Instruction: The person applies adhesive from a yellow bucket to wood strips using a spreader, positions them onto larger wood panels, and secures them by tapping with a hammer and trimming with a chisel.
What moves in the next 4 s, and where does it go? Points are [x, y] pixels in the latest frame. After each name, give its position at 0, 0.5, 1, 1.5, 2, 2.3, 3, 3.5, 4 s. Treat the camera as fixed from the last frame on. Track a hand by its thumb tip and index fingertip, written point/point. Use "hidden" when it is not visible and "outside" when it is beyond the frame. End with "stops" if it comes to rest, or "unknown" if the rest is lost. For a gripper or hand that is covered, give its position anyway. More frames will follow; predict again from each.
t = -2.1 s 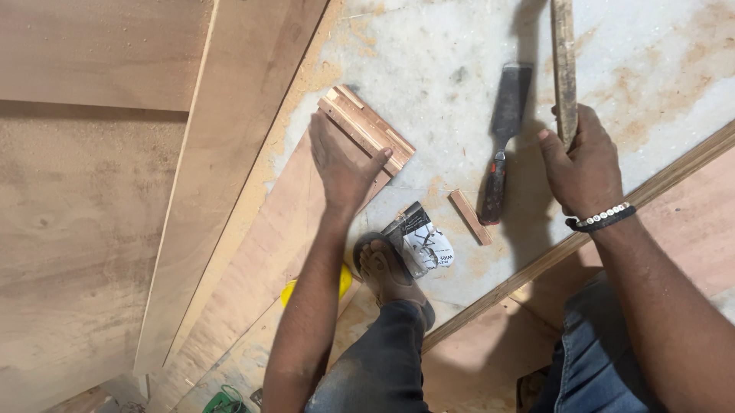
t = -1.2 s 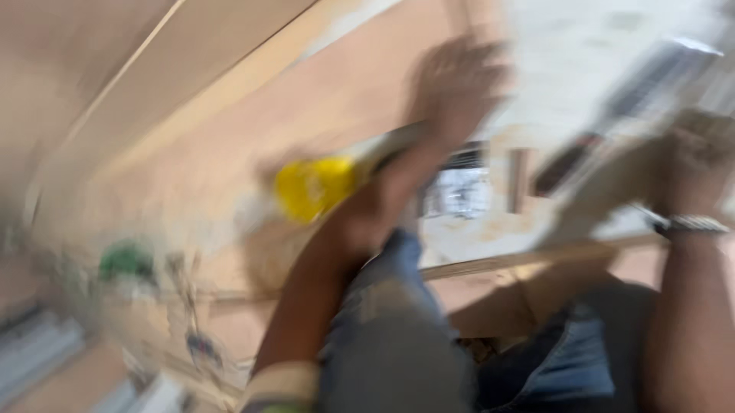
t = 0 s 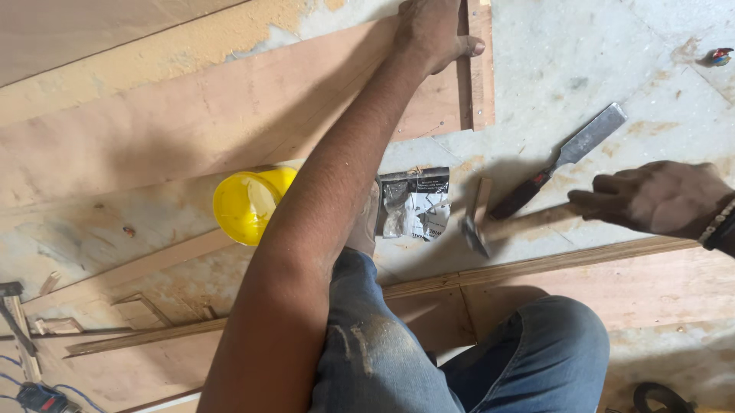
wooden-handled hammer: [534, 220] [550, 165] [649, 176] [614, 197] stops
short wood strip: [481, 200] [481, 200] [481, 200] [470, 203] [506, 119] [488, 118] [481, 64] [485, 121] [478, 160]
left hand: [483, 51]/outside [483, 47]/outside [452, 75]/[443, 61] [381, 161]/[393, 182] [386, 183]/[387, 181] [396, 170]/[398, 168] [444, 116]/[438, 114] [443, 119]/[439, 116] [341, 232]/[341, 222]
right hand: [606, 203]/[582, 182] [601, 190]/[605, 172] [616, 225]/[628, 231] [469, 207]/[485, 203] [500, 122]/[516, 118] [487, 109]/[495, 98] [475, 48]/[483, 47] [479, 121]/[488, 115] [481, 163]/[504, 127]

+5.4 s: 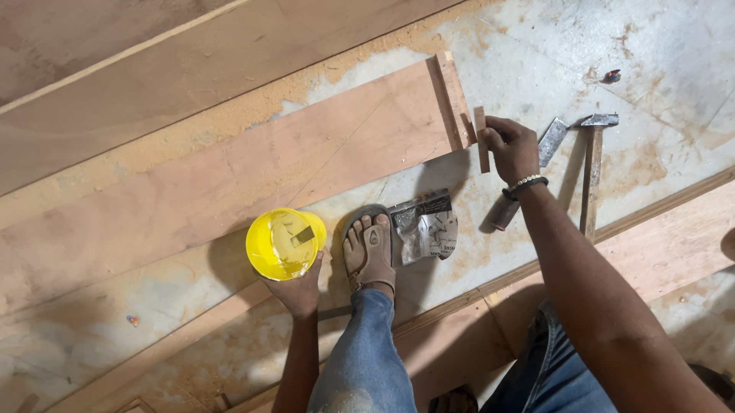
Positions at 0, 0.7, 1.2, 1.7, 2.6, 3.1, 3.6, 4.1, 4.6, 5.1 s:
short wood strip: [481, 140] [487, 133] [515, 72] [545, 17] [485, 129] [496, 161] [535, 186] [571, 210] [545, 235] hidden
yellow adhesive bucket with spreader: [284, 243] [283, 242] [310, 219] [339, 198] [346, 204] [348, 186] [447, 183] [481, 171] [495, 271] [496, 282]
black and white nail packet: [425, 227] [425, 227] [425, 227] [425, 227] [425, 227] [425, 227] [425, 227] [425, 227] [437, 245] [464, 216]
left hand: [320, 251]/[264, 247] [317, 255]/[263, 247] [346, 240]/[292, 219] [371, 224]/[320, 193] [381, 232]/[333, 201] [371, 225]/[332, 179] [446, 235]/[408, 157] [488, 235]/[475, 147] [469, 292]/[497, 231] [470, 301]/[508, 252]
right hand: [486, 131]/[486, 120] [472, 130]/[476, 124] [460, 96]/[464, 92] [450, 69]/[453, 69] [464, 123]/[464, 121] [452, 206]/[468, 187] [471, 242]/[480, 234] [458, 249]/[461, 234] [437, 263]/[456, 276] [481, 230]/[475, 219]

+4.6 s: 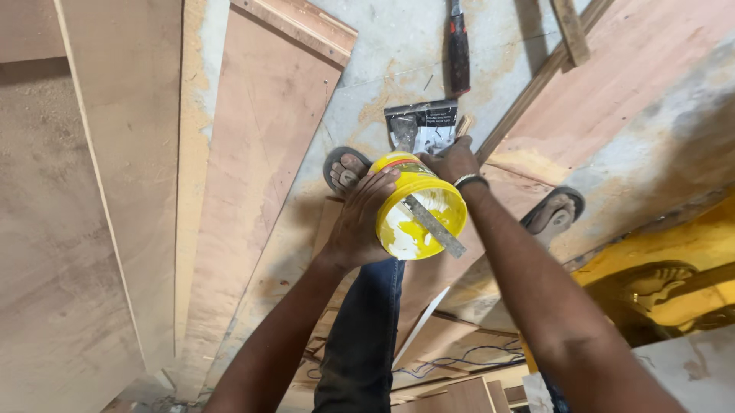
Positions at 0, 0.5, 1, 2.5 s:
wooden-handled hammer: [567, 23] [567, 23] [567, 23] [560, 300]
short wood strip: [462, 130] hidden hidden outside
yellow adhesive bucket with spreader: [418, 210] [434, 207] [423, 198] outside
black and white nail packet: [421, 128] [412, 106] [398, 131] outside
wide chisel with dark handle: [457, 21] [457, 21] [457, 21] [546, 282]
left hand: [411, 232]/[392, 185] [424, 229]/[428, 177] [420, 217]/[399, 162] outside
right hand: [423, 155]/[455, 146] [433, 116]/[422, 105] [418, 149]/[402, 146] [540, 332]/[547, 314]

